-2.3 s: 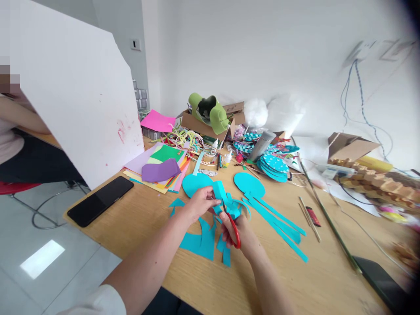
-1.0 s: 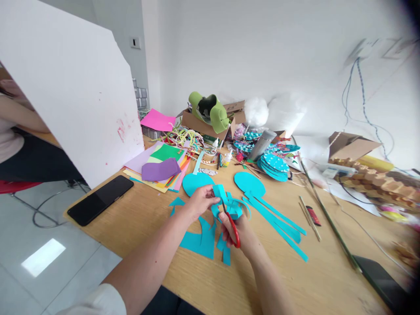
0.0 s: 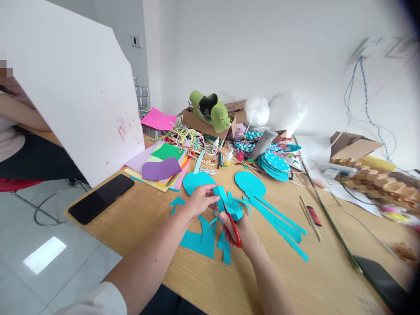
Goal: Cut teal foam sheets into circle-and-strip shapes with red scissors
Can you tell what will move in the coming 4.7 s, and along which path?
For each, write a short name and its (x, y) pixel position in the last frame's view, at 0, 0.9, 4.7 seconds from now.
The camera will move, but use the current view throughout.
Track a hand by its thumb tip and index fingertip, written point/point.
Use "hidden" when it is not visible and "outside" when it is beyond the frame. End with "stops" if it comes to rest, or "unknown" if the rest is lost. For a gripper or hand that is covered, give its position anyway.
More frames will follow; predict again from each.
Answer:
bunch of teal foam strips: (229, 204) (230, 204) (224, 216)

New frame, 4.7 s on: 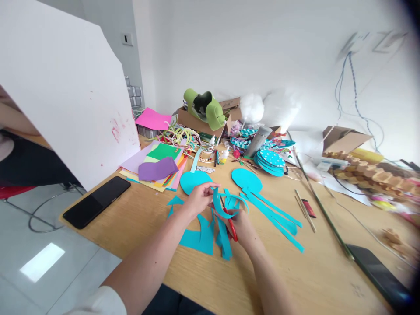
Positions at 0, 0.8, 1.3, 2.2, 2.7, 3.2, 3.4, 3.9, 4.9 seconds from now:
red scissors: (232, 226) (231, 216) (255, 222) (288, 278) stops
bunch of teal foam strips: (221, 213) (221, 217) (214, 214) (220, 221) (241, 208) (242, 204) (223, 210) (236, 217) (235, 215)
curved teal foam scrap: (215, 192) (210, 194) (209, 191) (211, 195) (209, 197) (198, 184) (201, 183) (164, 242) (159, 251)
left hand: (221, 197)/(222, 186) (208, 194)/(217, 189) (205, 191)/(210, 190) (212, 194)/(220, 193) (214, 192)/(214, 178) (211, 179)/(209, 174) (215, 177)/(212, 170) (185, 186)/(184, 187) (181, 188)/(178, 184)
right hand: (213, 212)/(222, 226) (218, 206)/(228, 224) (241, 210)/(253, 229) (224, 223)/(227, 208) (244, 203)/(251, 206) (244, 201)/(244, 205) (217, 206)/(219, 209) (241, 207)/(241, 209) (239, 207)/(237, 210)

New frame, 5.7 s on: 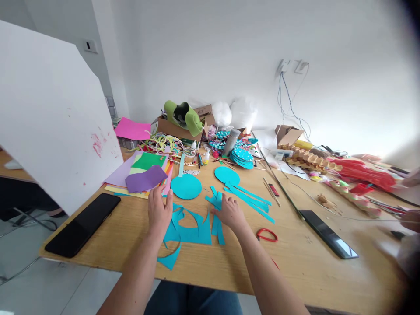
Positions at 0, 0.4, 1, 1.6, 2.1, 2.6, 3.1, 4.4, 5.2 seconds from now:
bunch of teal foam strips: (217, 207) (218, 201) (235, 214) (236, 223) (231, 223) (230, 218) (232, 235) (243, 247) (300, 238)
left hand: (171, 191)/(167, 187) (171, 192)/(168, 188) (171, 193)/(169, 188) (224, 205)/(227, 206) (227, 210)/(223, 212) (222, 205)/(215, 201) (222, 230)/(237, 217) (234, 241)/(235, 246) (230, 223)/(234, 206)
right hand: (214, 210)/(222, 197) (226, 208)/(223, 196) (226, 207)/(224, 206) (226, 201)/(224, 212) (214, 225)/(219, 219) (233, 223)/(234, 233) (241, 240)/(238, 247) (242, 249)/(241, 241) (308, 248)/(309, 258)

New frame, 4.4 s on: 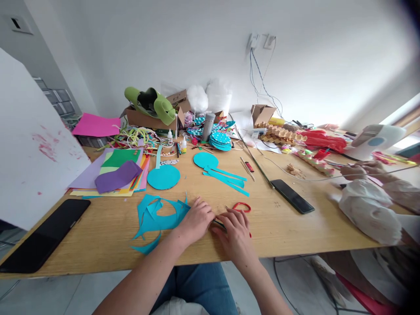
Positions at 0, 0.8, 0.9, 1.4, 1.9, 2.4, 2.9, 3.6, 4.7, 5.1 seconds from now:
bunch of teal foam strips: (218, 223) (269, 204) (271, 207) (262, 214) stops
large arch-shaped teal foam offcut: (164, 223) (164, 223) (164, 223) (164, 223) (164, 223) (164, 224) (170, 236) (182, 235) (186, 230) (188, 228)
curved teal foam scrap: (147, 230) (147, 230) (147, 230) (147, 230) (147, 230) (145, 222) (129, 217) (132, 219) (115, 227) (96, 230)
thin pointed teal foam scrap: (172, 203) (172, 203) (172, 203) (172, 203) (172, 203) (172, 203) (172, 203) (172, 203) (159, 209) (140, 209)
left hand: (211, 219)/(212, 223) (204, 204)/(205, 188) (204, 204)/(206, 189) (200, 202)/(202, 187) (144, 204)/(143, 194) (149, 240)/(152, 240) (124, 230)/(130, 229) (107, 237)/(128, 218) (177, 228)/(181, 216) (163, 223)/(165, 218)
right hand: (216, 225)/(215, 218) (274, 212)/(276, 220) (275, 216)/(279, 224) (265, 212)/(268, 207) (234, 220)/(233, 215) (191, 225)/(184, 217) (194, 233)/(193, 233) (200, 222)/(199, 212) (188, 235)/(192, 224) (197, 227)/(199, 208)

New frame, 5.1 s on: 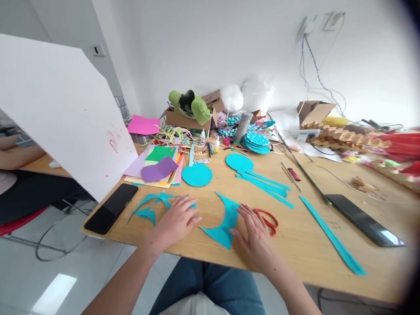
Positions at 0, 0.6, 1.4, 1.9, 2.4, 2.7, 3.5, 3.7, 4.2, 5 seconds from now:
large arch-shaped teal foam offcut: (225, 227) (236, 236) (236, 236) (299, 225) (300, 236) stops
curved teal foam scrap: (148, 211) (159, 212) (159, 212) (159, 212) (160, 209) (164, 209) (201, 201) stops
thin pointed teal foam scrap: (178, 200) (186, 204) (186, 204) (186, 204) (186, 204) (185, 205) (211, 200) stops
left hand: (199, 218)/(200, 213) (224, 268)/(227, 251) (209, 223)/(206, 229) (154, 211)/(151, 202) (164, 222)/(150, 197) (171, 222)/(161, 198) (189, 214)/(181, 195) (187, 211)/(179, 194) stops
right hand: (232, 229)/(235, 210) (236, 269)/(225, 255) (253, 231)/(252, 239) (314, 235)/(314, 238) unknown

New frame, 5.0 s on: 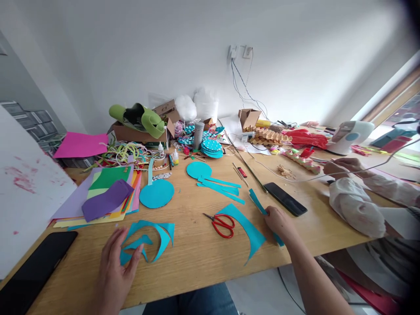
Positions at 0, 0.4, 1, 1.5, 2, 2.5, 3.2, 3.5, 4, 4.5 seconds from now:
bunch of teal foam strips: (265, 216) (256, 212) (223, 195) (224, 191) (225, 190) (212, 205) (209, 228) (204, 223) (202, 214) (200, 214)
single teal foam strip: hidden hidden hidden hidden hidden (223, 187) (225, 175) (219, 176) (223, 190) (223, 190)
left hand: (141, 246)/(129, 229) (158, 244)/(151, 230) (186, 231)/(188, 216) (192, 229)/(195, 215) (212, 208)/(215, 208) (207, 202)/(211, 208) (212, 216)/(212, 225) (199, 210)/(201, 213) (194, 206)/(194, 206) (192, 207)/(194, 206)
right hand: (268, 216)/(263, 216) (254, 211)/(254, 213) (225, 200)/(221, 198) (220, 195)/(220, 194) (217, 196)/(221, 194) (216, 202)/(221, 208) (240, 157)/(241, 163) (237, 171)/(241, 173) (239, 190)/(242, 193) (239, 194)/(243, 199)

